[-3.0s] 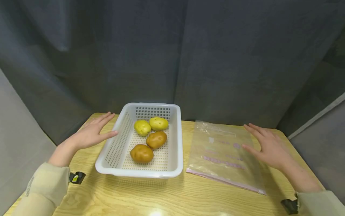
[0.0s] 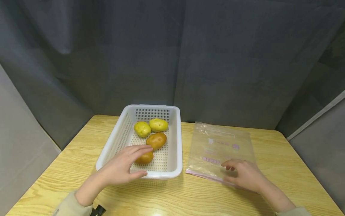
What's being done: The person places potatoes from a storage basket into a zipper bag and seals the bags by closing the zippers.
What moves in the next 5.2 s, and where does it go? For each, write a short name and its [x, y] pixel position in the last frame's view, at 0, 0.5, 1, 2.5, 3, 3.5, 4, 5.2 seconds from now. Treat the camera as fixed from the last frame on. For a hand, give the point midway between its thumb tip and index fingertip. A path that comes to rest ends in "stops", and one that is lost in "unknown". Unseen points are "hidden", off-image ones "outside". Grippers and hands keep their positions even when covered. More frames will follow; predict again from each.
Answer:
left hand: [155, 159] [163, 164] [171, 169] [200, 187] [213, 195] [215, 187] [214, 174] [212, 162]
right hand: [226, 170] [223, 177] [223, 178] [223, 170] [223, 168] [222, 167] [222, 165] [220, 161]

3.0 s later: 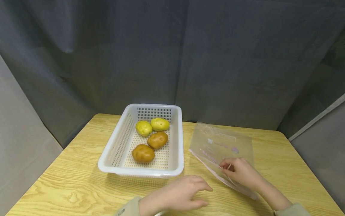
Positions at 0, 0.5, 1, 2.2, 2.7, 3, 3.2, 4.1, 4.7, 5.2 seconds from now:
clear zipper bag with pink seal: [224, 155] [224, 155] [224, 154] [224, 155] [225, 155] [226, 155] [227, 154] [234, 153] [237, 158] [236, 156]
left hand: [214, 194] [216, 187] [215, 174] [213, 161] [212, 161] [211, 160] [211, 160] [206, 160] [209, 156] [207, 155]
right hand: [224, 168] [223, 167] [223, 165] [221, 161] [226, 151] [229, 148] [230, 147] [242, 136] [236, 141] [236, 142]

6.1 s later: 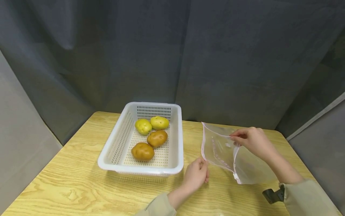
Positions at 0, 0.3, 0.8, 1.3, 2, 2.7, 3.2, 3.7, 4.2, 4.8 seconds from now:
left hand: [213, 161] [216, 167] [216, 171] [214, 172] [200, 161] [182, 151] [173, 149] [165, 146] [159, 147] [155, 148]

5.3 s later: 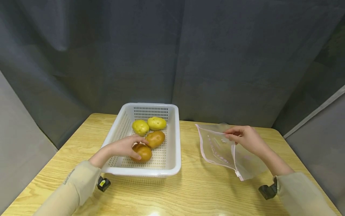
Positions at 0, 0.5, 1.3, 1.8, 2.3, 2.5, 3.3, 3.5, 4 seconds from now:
brown potato: [141, 154] [142, 153] [143, 156] [143, 156] [144, 155] [144, 153] [148, 150] [149, 148] [150, 144]
left hand: [150, 150] [151, 152] [151, 155] [152, 156] [152, 154] [153, 153] [156, 148] [157, 147] [159, 144]

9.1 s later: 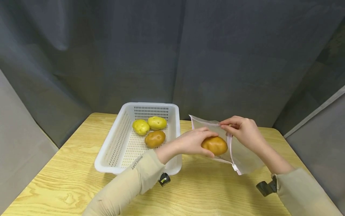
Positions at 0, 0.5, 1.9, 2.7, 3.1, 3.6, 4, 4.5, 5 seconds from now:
left hand: [220, 144] [221, 145] [219, 148] [215, 143] [213, 142] [209, 138] [207, 137] [203, 134] [200, 130]

